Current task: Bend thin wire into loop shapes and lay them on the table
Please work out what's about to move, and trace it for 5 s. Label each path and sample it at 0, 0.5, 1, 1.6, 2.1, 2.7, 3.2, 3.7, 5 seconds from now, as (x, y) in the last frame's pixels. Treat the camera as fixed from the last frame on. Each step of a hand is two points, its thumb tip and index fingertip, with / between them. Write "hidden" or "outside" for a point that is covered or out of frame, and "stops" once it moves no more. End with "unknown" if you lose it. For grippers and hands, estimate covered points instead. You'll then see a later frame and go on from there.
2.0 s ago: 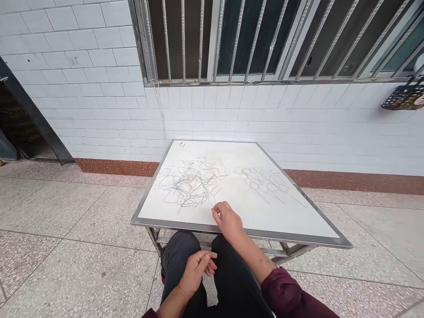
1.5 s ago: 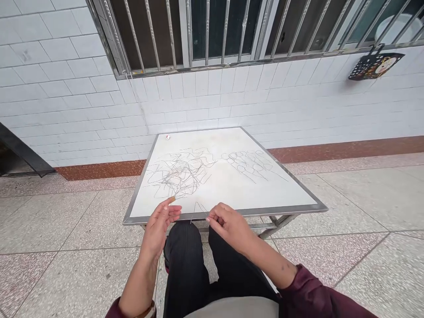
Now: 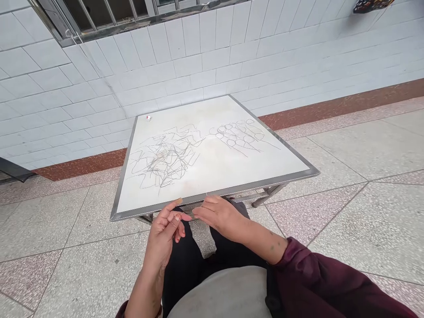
thin wire piece: (189, 217) (187, 219) (181, 229) (182, 217) (187, 213) (177, 211) (174, 215) (185, 217) (188, 217)
left hand: (181, 213)/(180, 201) (185, 223)/(177, 198) (180, 217)/(166, 196) (187, 221)/(160, 194) (193, 227)/(173, 198) (182, 231)/(152, 205) (181, 227)/(155, 208) (184, 222)/(178, 210) (187, 214)/(188, 194)
right hand: (197, 216)/(196, 216) (198, 213)/(196, 214) (195, 216)/(191, 215) (195, 214)/(190, 214) (198, 210)/(193, 210) (195, 217)/(189, 218) (192, 224)/(188, 232) (190, 223)/(192, 233) (190, 219)/(193, 217)

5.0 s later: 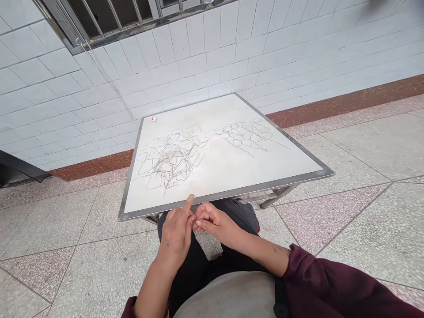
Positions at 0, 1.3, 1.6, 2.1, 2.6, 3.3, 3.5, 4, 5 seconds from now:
thin wire piece: (193, 219) (195, 215) (195, 214) (194, 218) (197, 221) (199, 227) (202, 225) (201, 224) (208, 220)
left hand: (192, 217)/(193, 196) (191, 212)/(199, 195) (183, 212)/(188, 193) (187, 212)/(188, 192) (186, 217)/(189, 198) (196, 225)/(196, 200) (198, 225)/(201, 201) (198, 221)/(193, 197) (205, 226)/(211, 203)
right hand: (195, 222)/(199, 220) (204, 219)/(197, 220) (211, 217)/(204, 218) (201, 220)/(197, 219) (216, 222)/(205, 225) (205, 231)/(203, 231) (204, 231)/(200, 222) (205, 228)/(198, 217) (206, 213)/(207, 217)

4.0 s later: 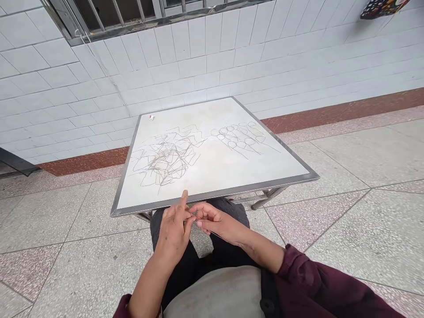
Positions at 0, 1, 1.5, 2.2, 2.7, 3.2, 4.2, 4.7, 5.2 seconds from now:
thin wire piece: (194, 219) (201, 216) (193, 206) (195, 207) (197, 205) (195, 209) (194, 212) (193, 219) (192, 222)
left hand: (191, 217)/(187, 193) (198, 221)/(204, 199) (187, 211)/(179, 194) (192, 215)/(196, 209) (197, 218)/(194, 205) (192, 214)/(187, 201) (190, 213)/(182, 200) (193, 219)/(186, 202) (195, 218)/(190, 204)
right hand: (197, 223)/(191, 213) (199, 209)/(200, 214) (201, 212)/(202, 213) (199, 213)/(202, 211) (200, 210)/(202, 212) (198, 210)/(202, 211) (197, 213)/(200, 215) (196, 216)/(194, 219) (197, 213)/(193, 215)

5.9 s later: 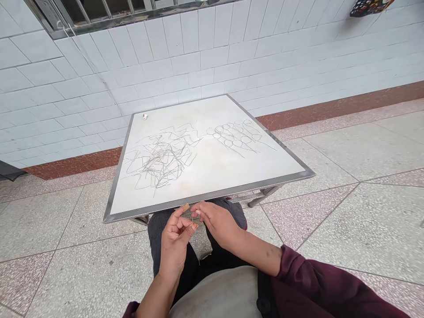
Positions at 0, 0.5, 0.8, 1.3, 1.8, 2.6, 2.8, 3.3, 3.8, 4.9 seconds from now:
thin wire piece: (193, 220) (192, 218) (186, 216) (179, 218) (183, 213) (184, 214) (184, 211) (192, 209) (203, 207) (219, 156)
left hand: (195, 223)/(188, 207) (195, 224)/(186, 206) (185, 220)/(175, 205) (174, 217)/(160, 205) (177, 218)/(163, 205) (182, 219)/(170, 204) (182, 217)/(169, 204) (193, 213)/(179, 199) (206, 212)/(191, 198) (223, 163)/(215, 160)
right hand: (199, 211)/(192, 212) (196, 212)/(189, 211) (201, 206)/(194, 198) (190, 231)/(187, 235) (191, 214)/(187, 208) (191, 223)/(192, 227) (191, 222)/(191, 228) (200, 212)/(200, 212) (211, 199)/(210, 202) (228, 160)/(224, 161)

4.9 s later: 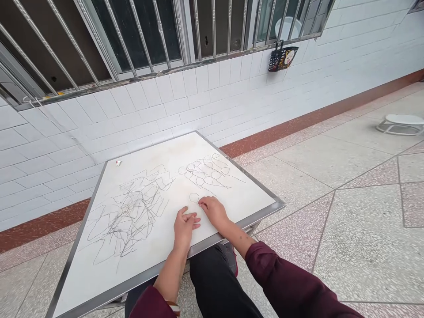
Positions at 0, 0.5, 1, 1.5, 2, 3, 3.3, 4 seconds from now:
thin wire piece: (195, 199) (192, 188) (194, 190) stops
right hand: (203, 204)/(199, 205) (196, 191)/(194, 195) (200, 195)/(197, 198) (168, 228)/(165, 230) (142, 253)/(141, 255) (145, 238)/(149, 241) (146, 248)/(147, 250) (136, 241)/(134, 242)

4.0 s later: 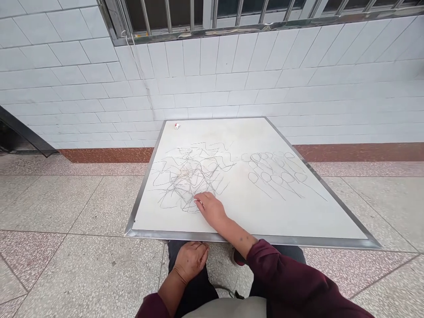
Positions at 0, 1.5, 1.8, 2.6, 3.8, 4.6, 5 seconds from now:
right hand: (197, 201)/(193, 200) (218, 192)/(212, 192) (220, 196)/(213, 195) (213, 208)/(211, 207) (223, 197)/(221, 199) (226, 194)/(219, 188) (222, 185)/(215, 186)

